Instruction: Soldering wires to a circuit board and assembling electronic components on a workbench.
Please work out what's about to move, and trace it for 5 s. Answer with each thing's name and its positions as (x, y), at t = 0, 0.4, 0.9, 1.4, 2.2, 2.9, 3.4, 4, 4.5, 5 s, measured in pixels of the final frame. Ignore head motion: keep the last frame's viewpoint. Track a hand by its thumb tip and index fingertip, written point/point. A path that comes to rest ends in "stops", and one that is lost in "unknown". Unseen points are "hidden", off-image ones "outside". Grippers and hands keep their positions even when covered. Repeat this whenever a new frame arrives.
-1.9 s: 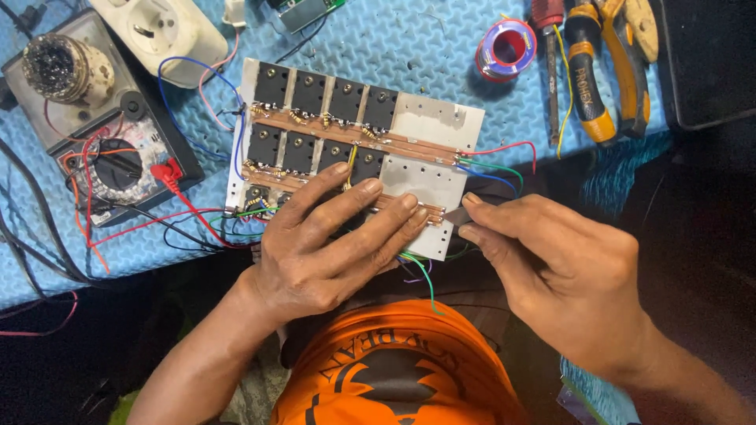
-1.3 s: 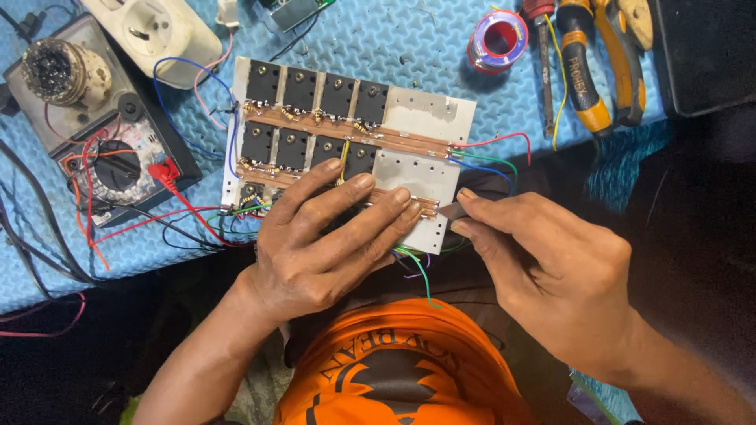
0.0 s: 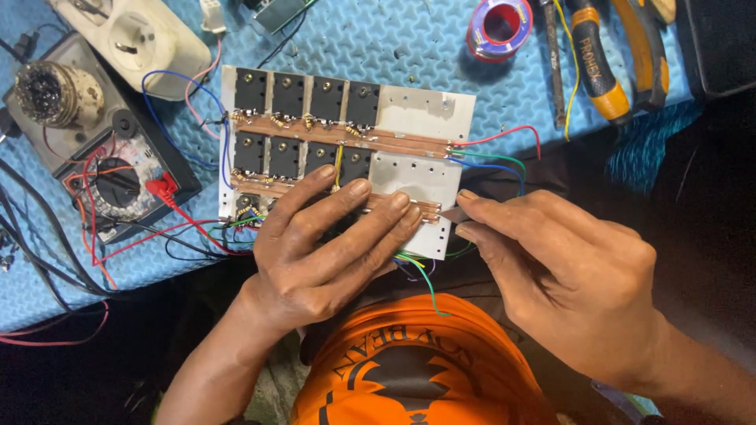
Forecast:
small gray metal blade: (455, 215) (450, 215) (453, 214) (457, 210) (447, 234) (446, 237) (512, 243) (453, 232) (451, 232) (447, 233)
left hand: (414, 220)/(417, 216) (409, 225)/(414, 218) (405, 228)/(415, 217) (405, 226)/(415, 215) (394, 251)/(408, 217) (405, 228)/(412, 214) (408, 227)/(411, 213) (397, 249)/(410, 217) (394, 259)/(409, 221) (393, 258)/(402, 221)
right hand: (466, 228)/(461, 203) (466, 231)/(460, 205) (464, 233)/(459, 204) (471, 221)/(476, 196) (480, 237)/(459, 221) (487, 253)/(462, 217) (529, 220)/(529, 217) (488, 220)/(462, 210) (487, 222)/(456, 212) (475, 233)/(457, 211)

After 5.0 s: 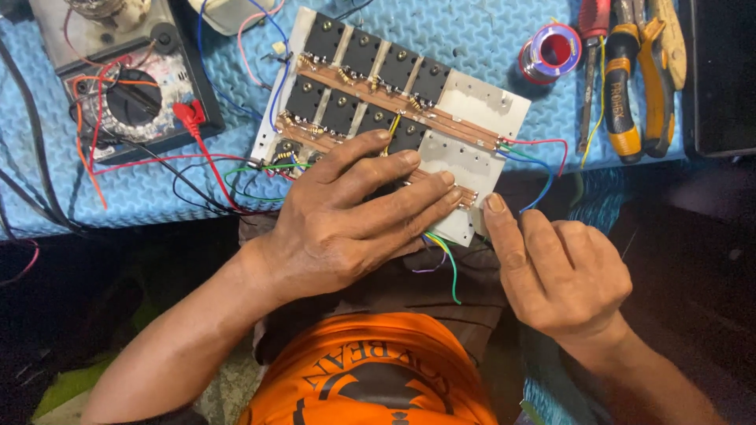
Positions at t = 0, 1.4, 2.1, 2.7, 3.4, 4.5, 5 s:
left hand: (438, 228)/(454, 194) (438, 208)/(455, 194) (447, 213)/(463, 196) (443, 221)/(463, 193) (442, 216)/(463, 194) (444, 212)/(465, 194) (451, 217)/(466, 195)
right hand: (506, 225)/(494, 202) (513, 220)/(498, 203) (502, 213)/(496, 195) (511, 226)/(496, 200) (513, 220)/(492, 198) (497, 228)/(497, 204) (487, 221)/(502, 204)

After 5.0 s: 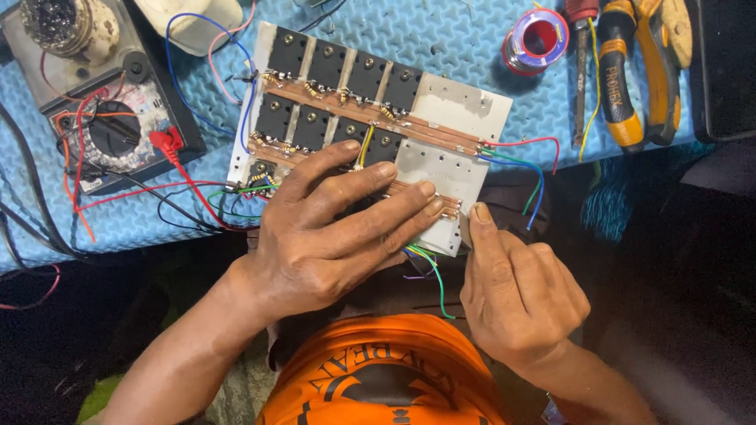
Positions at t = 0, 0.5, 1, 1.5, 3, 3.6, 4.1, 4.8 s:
small gray metal blade: (465, 231) (477, 233) (468, 226) (468, 227) (496, 230) (484, 222) (488, 211) (478, 210)
left hand: (423, 229)/(438, 206) (421, 225)/(441, 200) (417, 235)/(438, 204) (414, 238)/(435, 205) (411, 219)/(437, 201) (420, 228)/(441, 198) (408, 225)/(443, 192) (416, 221)/(445, 197)
right hand: (470, 227)/(482, 209) (501, 217)/(487, 212) (481, 219)/(478, 204) (493, 219)/(477, 203) (523, 248)/(515, 220) (496, 249)/(493, 212) (491, 238)/(497, 192) (491, 238)/(485, 195)

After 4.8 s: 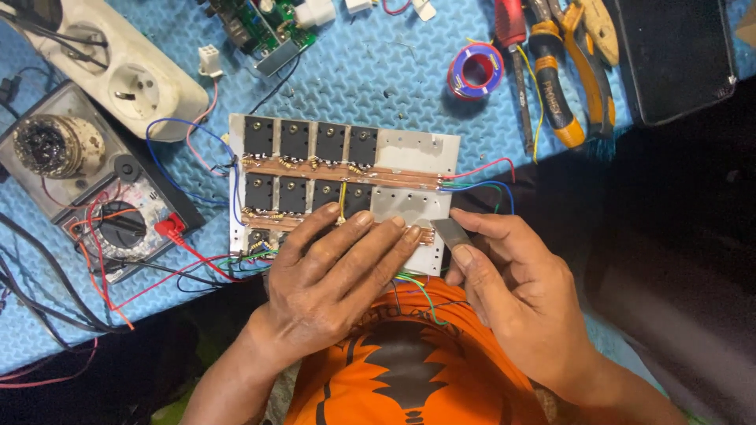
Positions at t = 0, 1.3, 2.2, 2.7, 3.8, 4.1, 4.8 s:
small gray metal blade: (450, 233) (449, 233) (457, 221) (469, 223) (460, 240) (450, 235) (447, 231)
left hand: (397, 263)/(417, 236) (409, 259)/(419, 238) (403, 254)/(416, 240) (422, 294)/(421, 242) (421, 284)/(413, 251) stops
right hand: (465, 257)/(455, 218) (461, 255)/(460, 220) (466, 248)/(467, 224) (480, 251)/(486, 225) (471, 267)/(479, 233) (462, 259)/(462, 229) (462, 256)/(458, 226)

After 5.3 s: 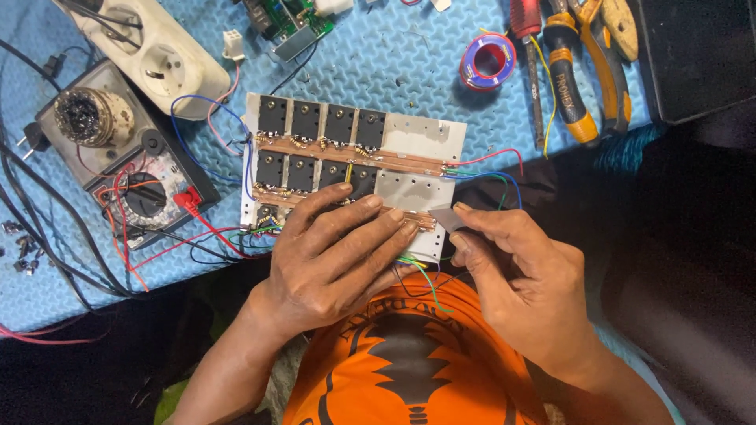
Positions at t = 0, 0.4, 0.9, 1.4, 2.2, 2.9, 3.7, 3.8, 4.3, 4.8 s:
left hand: (406, 268)/(413, 230) (409, 263)/(414, 230) (408, 263)/(413, 231) (410, 264)/(414, 232) (405, 266)/(410, 232) (408, 269)/(414, 225) (407, 269)/(414, 226) (406, 270)/(414, 228) (404, 271)/(412, 229) (403, 253)/(412, 230)

